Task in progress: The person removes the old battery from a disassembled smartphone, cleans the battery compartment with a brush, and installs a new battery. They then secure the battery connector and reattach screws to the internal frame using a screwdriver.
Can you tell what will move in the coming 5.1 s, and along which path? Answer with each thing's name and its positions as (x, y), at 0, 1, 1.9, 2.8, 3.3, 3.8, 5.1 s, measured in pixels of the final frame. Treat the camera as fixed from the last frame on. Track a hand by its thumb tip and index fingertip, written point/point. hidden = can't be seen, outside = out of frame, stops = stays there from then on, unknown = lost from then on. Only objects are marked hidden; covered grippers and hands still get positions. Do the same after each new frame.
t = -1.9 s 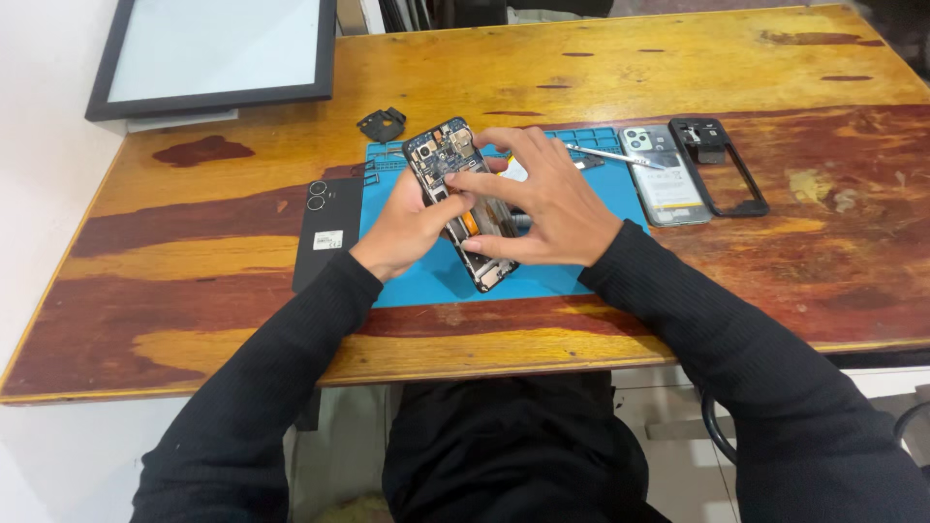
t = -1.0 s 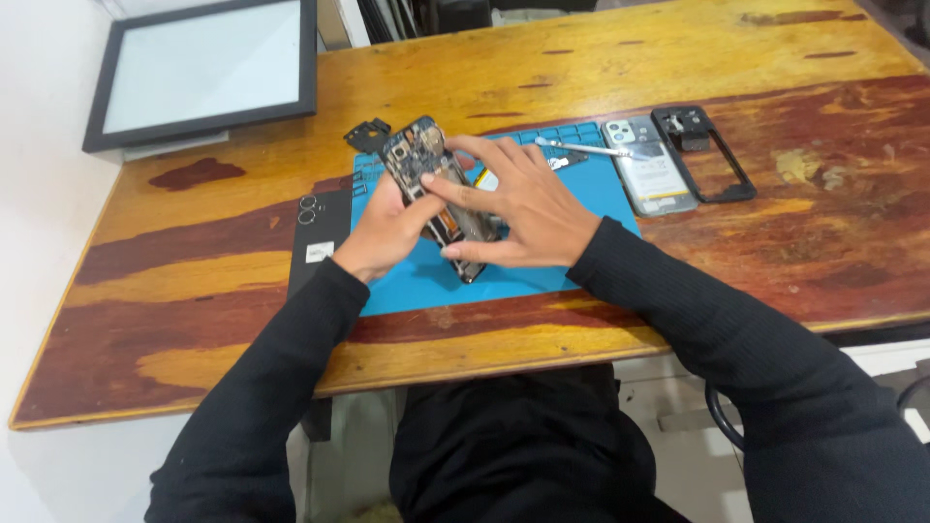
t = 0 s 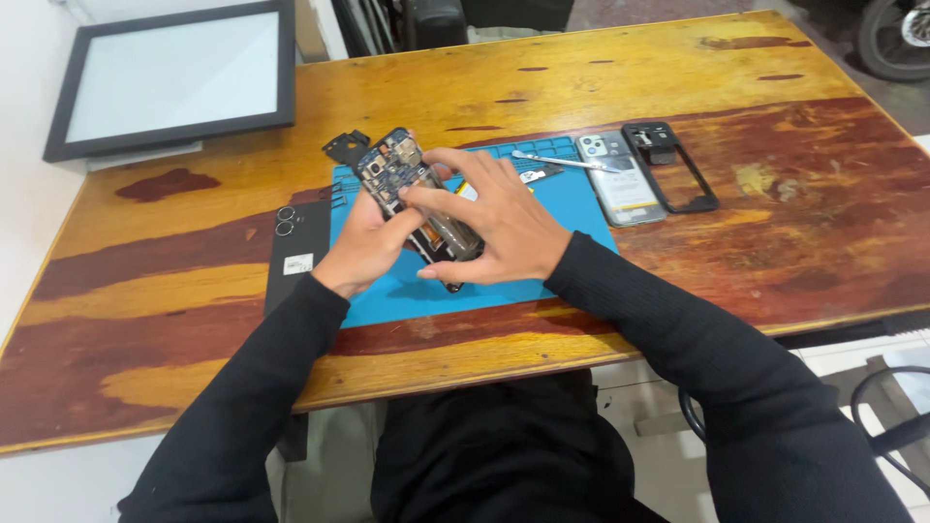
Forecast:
opened smartphone chassis: (418, 208) (413, 207) (380, 186) (389, 191) (390, 194) (403, 203) (395, 199)
white battery with yellow edges: (468, 190) (468, 190) (468, 190) (456, 186) (445, 186) (430, 211) (434, 202)
left hand: (424, 206)/(424, 156) (423, 210)/(420, 135) (385, 197)/(367, 118) (395, 205)/(380, 124) (400, 208)/(384, 127) (392, 224)/(401, 133) (387, 190)/(390, 128)
right hand: (426, 276)/(406, 194) (439, 265)/(426, 184) (490, 179)/(507, 161) (459, 183)/(471, 171) (461, 176)/(466, 171) (446, 203)/(451, 192) (453, 196)/(460, 189)

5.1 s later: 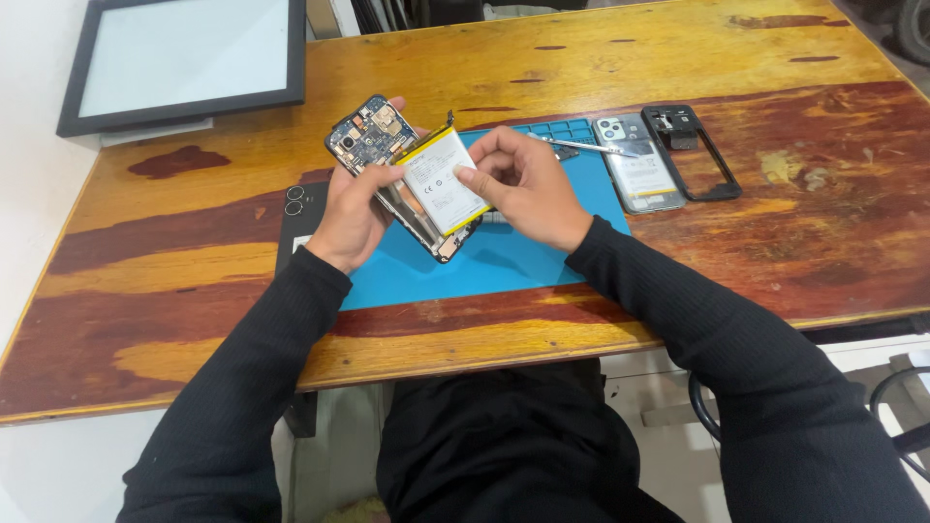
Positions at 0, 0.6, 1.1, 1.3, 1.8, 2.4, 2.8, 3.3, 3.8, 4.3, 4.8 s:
opened smartphone chassis: (403, 179) (403, 184) (400, 187) (402, 187) (400, 187) (409, 194) (412, 201) (413, 210) stops
white battery with yellow edges: (443, 182) (424, 203) (420, 211) (421, 212) (419, 213) (425, 217) (428, 226) (424, 234) (419, 240) (415, 236) (414, 233)
left hand: (395, 169)/(398, 104) (414, 164)/(399, 107) (430, 191)/(400, 101) (430, 190)/(403, 103) (425, 178)/(411, 116) (431, 183)/(424, 125) (436, 189)/(433, 132) (433, 195)/(440, 138) stops
right hand: (462, 176)/(470, 169) (439, 198)/(449, 184) (433, 220)/(436, 180) (433, 233)/(439, 193) (430, 222)/(459, 197) (440, 214)/(434, 147) (446, 209)/(430, 166) (442, 209)/(433, 174) (448, 216)/(431, 177) (445, 226)/(431, 179) (442, 221)/(430, 181)

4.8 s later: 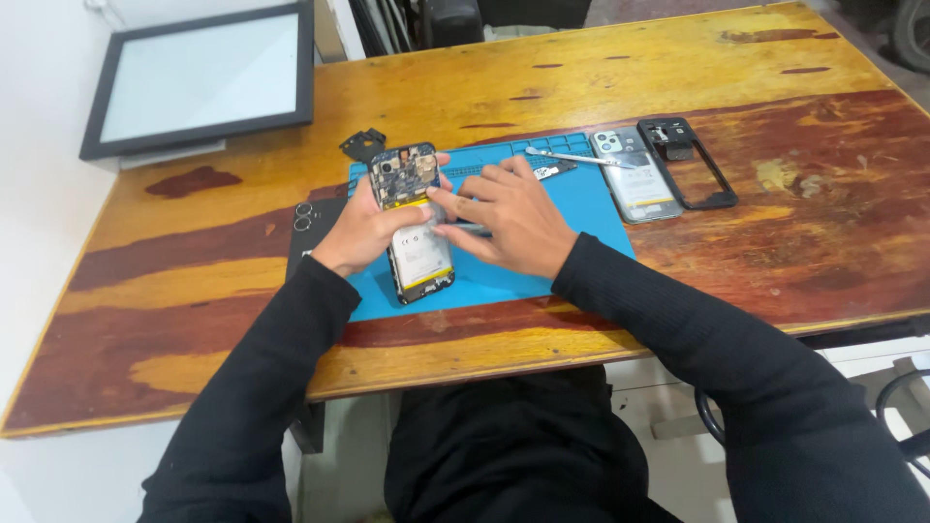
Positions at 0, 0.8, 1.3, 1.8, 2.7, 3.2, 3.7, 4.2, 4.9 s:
opened smartphone chassis: (411, 222) (415, 221) (406, 205) (404, 190) (420, 188) (433, 185) (429, 185) (446, 189) (444, 244)
white battery with yellow edges: (417, 245) (420, 243) (417, 227) (421, 210) (434, 200) (444, 195) (442, 194) (460, 191) (455, 242)
left hand: (430, 212)/(442, 160) (428, 212)/(443, 156) (425, 196)/(423, 150) (409, 162)/(404, 153) (395, 159)/(403, 153) (375, 148)/(398, 128) (398, 163)/(391, 123) (407, 176)/(395, 151) (412, 274)/(424, 187)
right hand: (444, 234)/(431, 195) (443, 252)/(438, 196) (445, 248)/(449, 169) (445, 222)/(439, 222) (461, 198)/(454, 207) (469, 188)/(461, 199) (470, 188)/(462, 196) (482, 169)/(477, 184) (472, 212)/(461, 220)

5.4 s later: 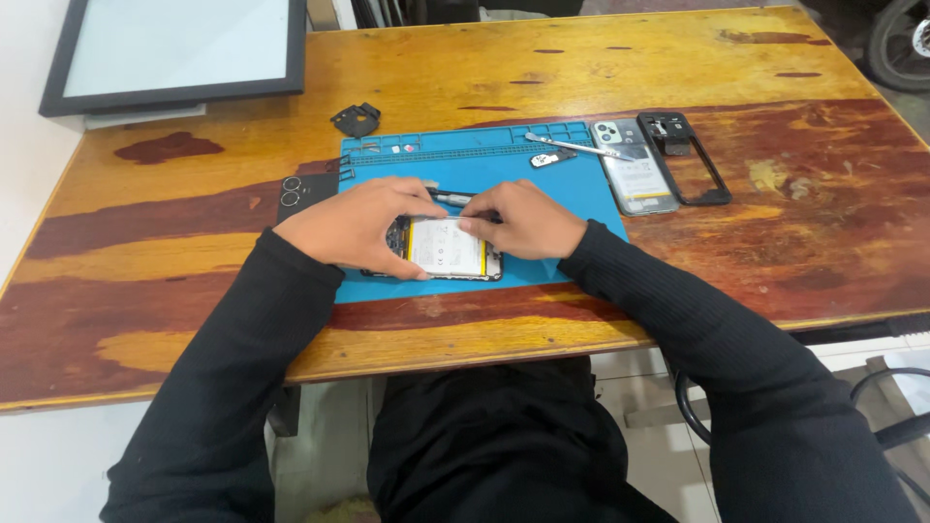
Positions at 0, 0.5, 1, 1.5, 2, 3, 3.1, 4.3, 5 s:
opened smartphone chassis: (436, 248) (438, 252) (457, 239) (454, 240) (457, 238) (459, 238) (458, 237) (471, 241) (470, 240)
white battery with yellow edges: (446, 248) (450, 251) (470, 237) (467, 237) (471, 236) (473, 235) (472, 234) (482, 240) (480, 238)
black cleaning brush: (455, 193) (455, 193) (484, 169) (480, 198) (488, 231) (512, 155) (511, 165) (562, 198) (556, 199)
silver precision screwdriver: (453, 199) (453, 199) (469, 170) (475, 156) stops
left hand: (418, 283)/(444, 217) (423, 285)/(445, 222) (442, 280)/(448, 199) (405, 202)/(403, 185) (418, 223)/(414, 197) (458, 253)/(465, 221) (461, 257)/(471, 224) (492, 263)/(508, 223) (488, 263)/(499, 224)
right hand: (462, 226)/(463, 221) (474, 222)/(480, 210) (513, 184)/(511, 168) (512, 179)/(528, 190) (511, 219)/(537, 232) (528, 159)/(543, 165) (523, 173)/(536, 173) (566, 202)/(588, 196) (554, 202)/(579, 201)

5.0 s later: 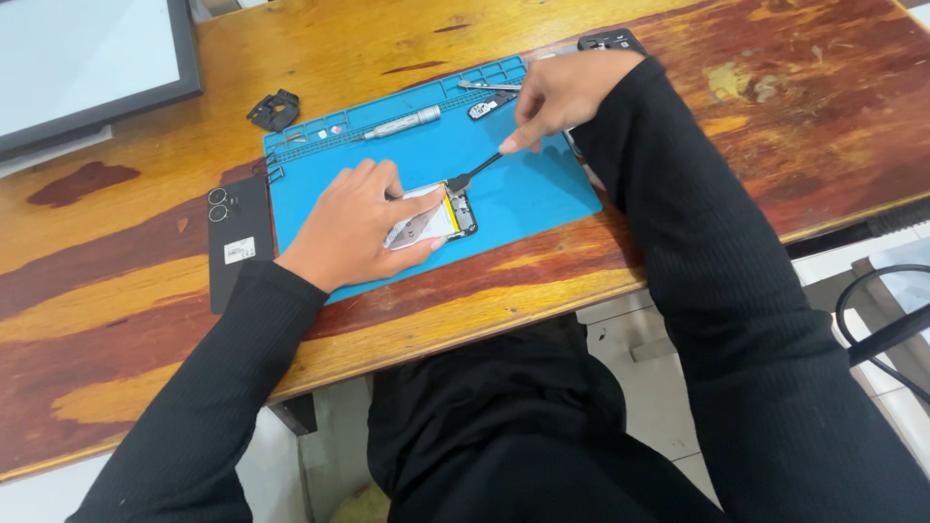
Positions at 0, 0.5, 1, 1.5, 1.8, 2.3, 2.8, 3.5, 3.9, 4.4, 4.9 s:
opened smartphone chassis: (410, 222) (411, 224) (412, 219) (414, 217) (413, 217) (413, 219) (413, 219) (412, 219) (407, 224) (380, 230) (380, 227)
white battery with yellow edges: (421, 218) (422, 220) (422, 214) (422, 215) (422, 215) (422, 217) (422, 218) (421, 217) (414, 221) (388, 228) (387, 224)
black cleaning brush: (494, 158) (492, 155) (504, 160) (494, 110) (495, 137) (500, 134) (506, 129) (494, 138) stops
flat metal pry tool: (501, 87) (501, 87) (501, 87) (501, 87) (501, 87) (501, 87) (501, 87) (501, 87) (519, 84) (464, 80) (439, 113)
left hand: (436, 243)/(441, 197) (437, 244)/(440, 199) (436, 244)/(442, 199) (437, 244)/(441, 200) (436, 244)/(441, 199) (437, 245)/(439, 198) (436, 243)/(441, 186) (430, 249)/(435, 183) (419, 257)/(424, 190) (394, 266)/(405, 204) (395, 262)/(402, 203)
right hand: (505, 156)/(535, 148) (491, 146)/(537, 157) (510, 157)/(520, 151) (487, 106)/(488, 97) (488, 128)/(490, 117) (494, 130)/(502, 113) (499, 117)/(515, 99) (502, 115)/(507, 105) (527, 99)/(524, 80) (465, 100)/(468, 89) (429, 145)/(429, 136)

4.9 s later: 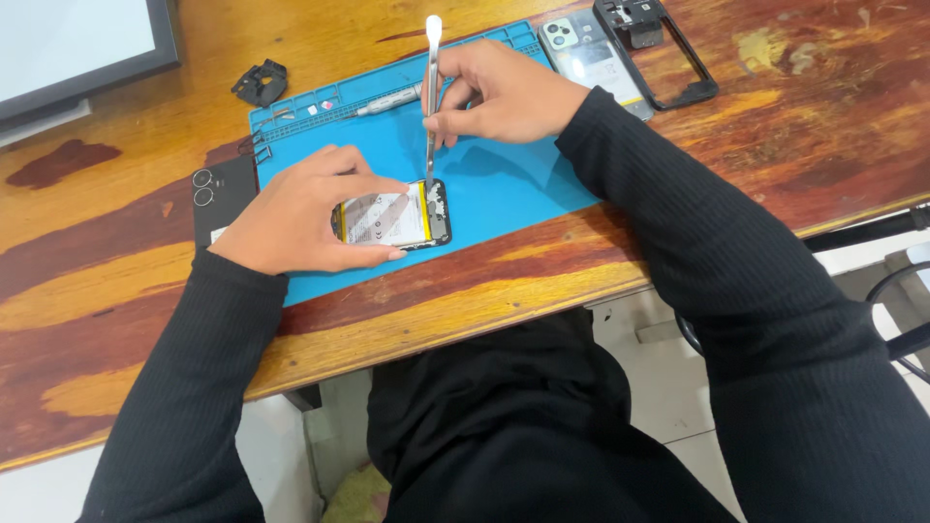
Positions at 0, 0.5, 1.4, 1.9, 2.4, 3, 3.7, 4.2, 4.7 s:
opened smartphone chassis: (378, 219) (377, 220) (375, 222) (376, 222) (368, 227) (373, 239) stops
white battery with yellow edges: (385, 216) (385, 217) (384, 219) (390, 223) (380, 224) (381, 245) (380, 254) (378, 251) (383, 246)
black cleaning brush: (500, 126) (500, 126) (500, 126) (500, 126) (500, 126) (483, 129) (446, 195) (464, 221) (455, 138)
flat metal pry tool: (432, 99) (433, 106) (438, 97) (435, 66) (426, 25) (484, 97) (442, 174) (457, 207) (456, 127)
left hand: (395, 258)/(402, 192) (395, 259)/(401, 193) (395, 261)/(398, 194) (419, 268)/(424, 210) (401, 268)/(414, 237) (387, 303)/(422, 224) (379, 311)/(405, 225) (375, 307)/(413, 233) (388, 302)/(415, 224)
right hand: (431, 127)/(432, 117) (428, 126)/(433, 120) (440, 109)/(439, 104) (435, 79)/(436, 80) (440, 50)/(447, 49) (493, 127)/(496, 112) (467, 207)/(462, 192) (485, 223)/(495, 205) (465, 157)/(474, 137)

